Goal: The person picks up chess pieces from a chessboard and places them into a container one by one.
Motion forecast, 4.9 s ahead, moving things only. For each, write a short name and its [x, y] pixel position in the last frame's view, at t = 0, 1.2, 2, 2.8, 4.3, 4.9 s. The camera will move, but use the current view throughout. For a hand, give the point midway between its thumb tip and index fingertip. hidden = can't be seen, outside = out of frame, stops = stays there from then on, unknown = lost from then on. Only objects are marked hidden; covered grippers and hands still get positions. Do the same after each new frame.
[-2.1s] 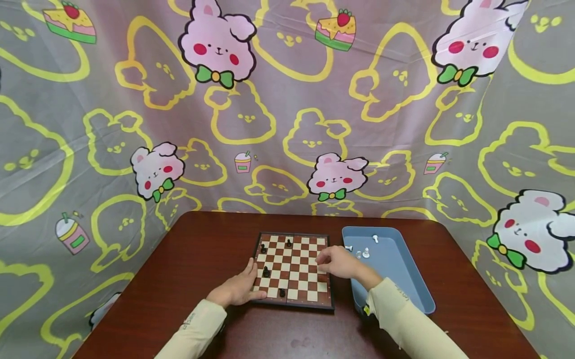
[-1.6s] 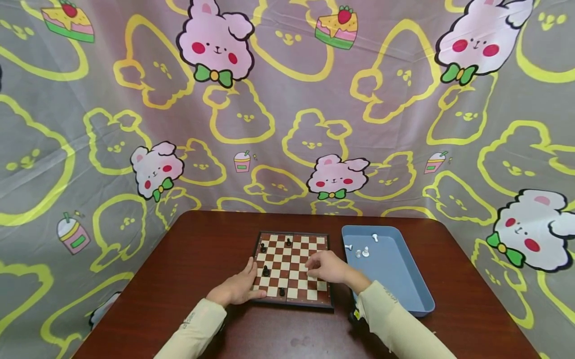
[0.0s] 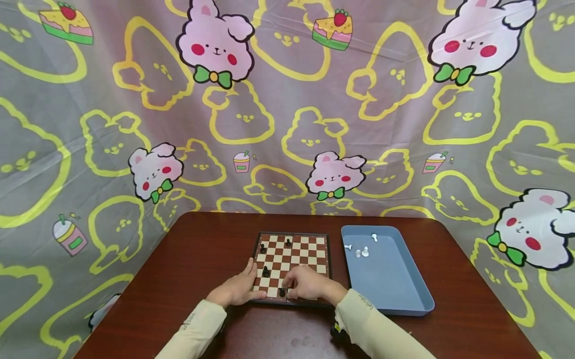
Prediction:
black chess piece: [282, 292] [282, 292] [285, 287] [305, 267] [363, 244] [372, 247]
right hand: [284, 293] [279, 296] [282, 291] [303, 271] [361, 248] [371, 252]

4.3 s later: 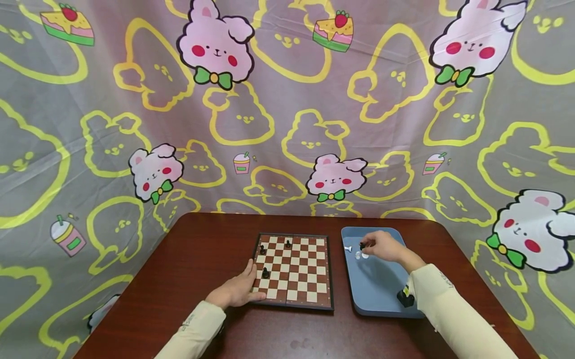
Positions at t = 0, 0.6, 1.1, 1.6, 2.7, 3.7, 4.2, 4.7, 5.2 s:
black chess piece: [363, 245] [372, 248] [374, 251] [373, 256] stops
right hand: [361, 249] [371, 253] [373, 255] [375, 256] [337, 252] [294, 270] [277, 273] [269, 272] [264, 275]

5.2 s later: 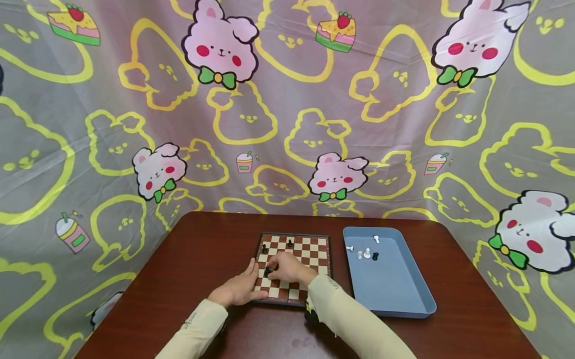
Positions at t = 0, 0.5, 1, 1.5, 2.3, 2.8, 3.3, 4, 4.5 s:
black chess piece: [268, 272] [268, 271] [271, 271] [285, 265] [322, 247] [342, 244] [353, 245] [366, 248] [374, 252]
right hand: [266, 274] [265, 276] [270, 276] [282, 268] [319, 252] [338, 248] [349, 248] [362, 253] [371, 258]

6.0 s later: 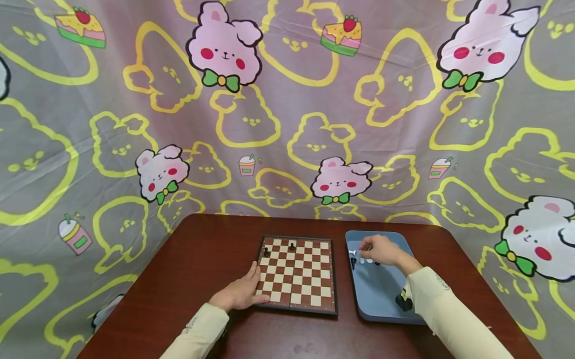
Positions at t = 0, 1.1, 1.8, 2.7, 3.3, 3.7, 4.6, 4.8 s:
black chess piece: [292, 247] [292, 247] [292, 247] [292, 247] [293, 248] [297, 250] [323, 249] [334, 250]
right hand: [359, 253] [318, 254] [300, 252] [291, 247] [290, 254] [293, 256] [321, 253] [333, 253]

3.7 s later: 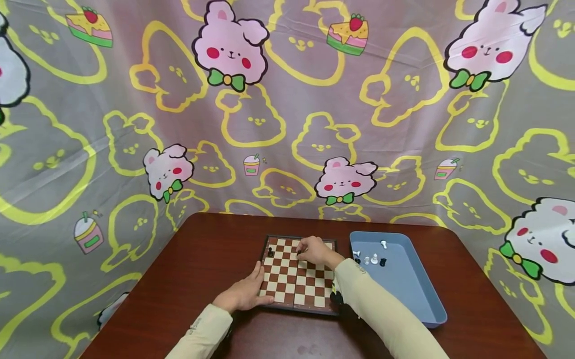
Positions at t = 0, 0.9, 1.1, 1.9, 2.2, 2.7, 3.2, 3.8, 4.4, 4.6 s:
black chess piece: [300, 251] [327, 251] [338, 251] [370, 257] [375, 258] [366, 264] stops
right hand: [297, 257] [325, 255] [337, 255] [368, 262] [373, 263] [375, 262] [367, 257] [351, 253] [332, 255] [322, 257]

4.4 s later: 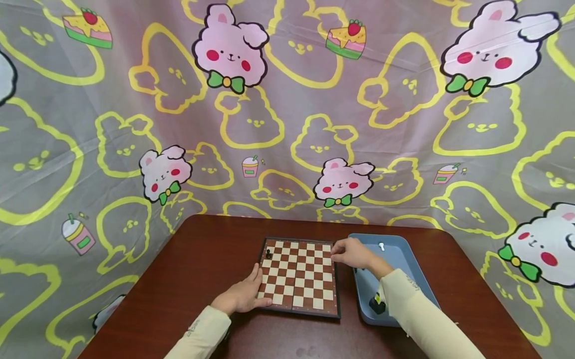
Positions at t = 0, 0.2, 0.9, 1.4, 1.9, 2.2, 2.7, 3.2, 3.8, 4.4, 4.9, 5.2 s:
black chess piece: [269, 255] [269, 255] [269, 255] [269, 255] [269, 255] [269, 255] [269, 253] [274, 254] [287, 253] [302, 252] [320, 250] [336, 250]
right hand: [331, 258] [321, 259] [290, 265] [278, 260] [272, 256] [269, 254] [266, 255] [270, 259] [284, 258] [298, 256] [316, 255] [331, 254]

